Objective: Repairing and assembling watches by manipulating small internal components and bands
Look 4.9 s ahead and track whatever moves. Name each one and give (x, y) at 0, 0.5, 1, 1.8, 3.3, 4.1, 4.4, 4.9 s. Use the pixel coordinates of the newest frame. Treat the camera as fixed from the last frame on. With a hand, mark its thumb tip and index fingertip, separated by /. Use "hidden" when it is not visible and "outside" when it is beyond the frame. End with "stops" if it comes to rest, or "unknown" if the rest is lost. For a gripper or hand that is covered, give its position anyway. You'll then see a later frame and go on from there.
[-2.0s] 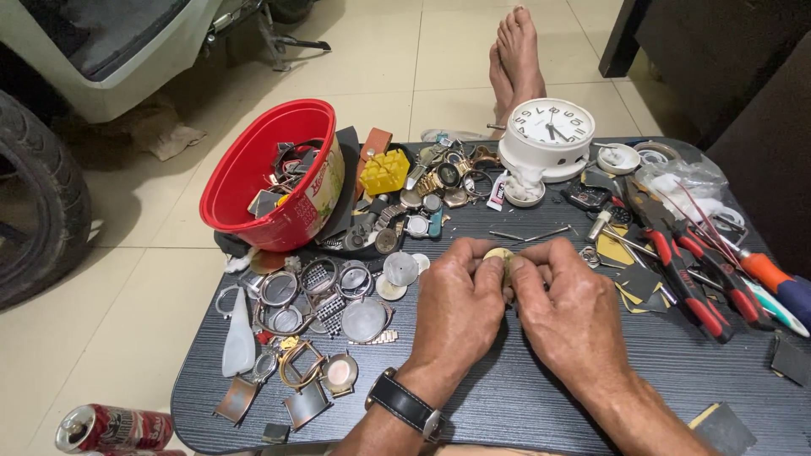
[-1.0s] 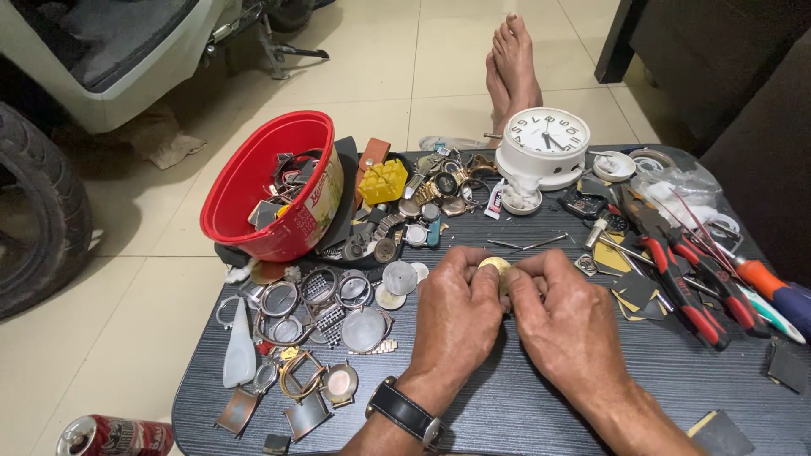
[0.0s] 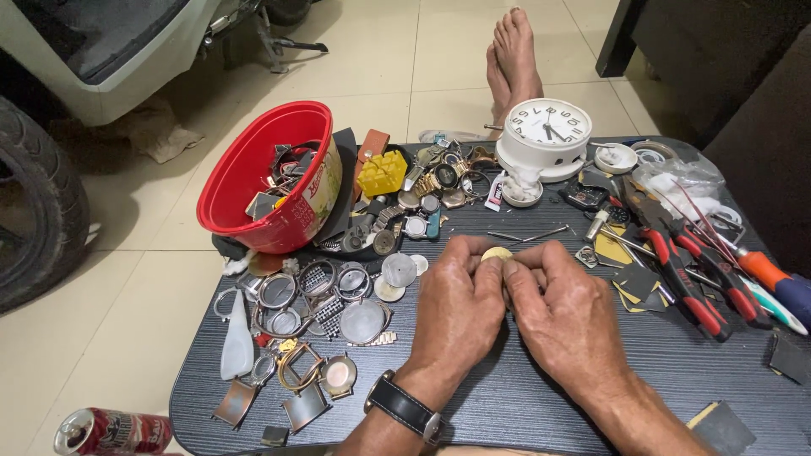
left hand: (492, 264)/(494, 255) (492, 268)/(496, 257) (492, 267)/(494, 253) (491, 269)/(497, 257) (488, 270)/(479, 232) (491, 271)/(484, 237) stops

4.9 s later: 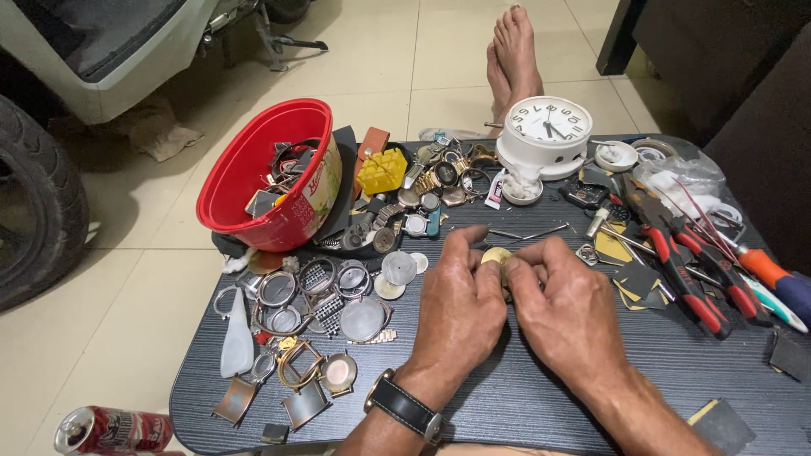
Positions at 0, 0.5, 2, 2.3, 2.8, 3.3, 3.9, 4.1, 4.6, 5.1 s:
left hand: (490, 267)/(485, 234) (491, 268)/(491, 247) (487, 260)/(486, 243) (485, 258)/(483, 244) stops

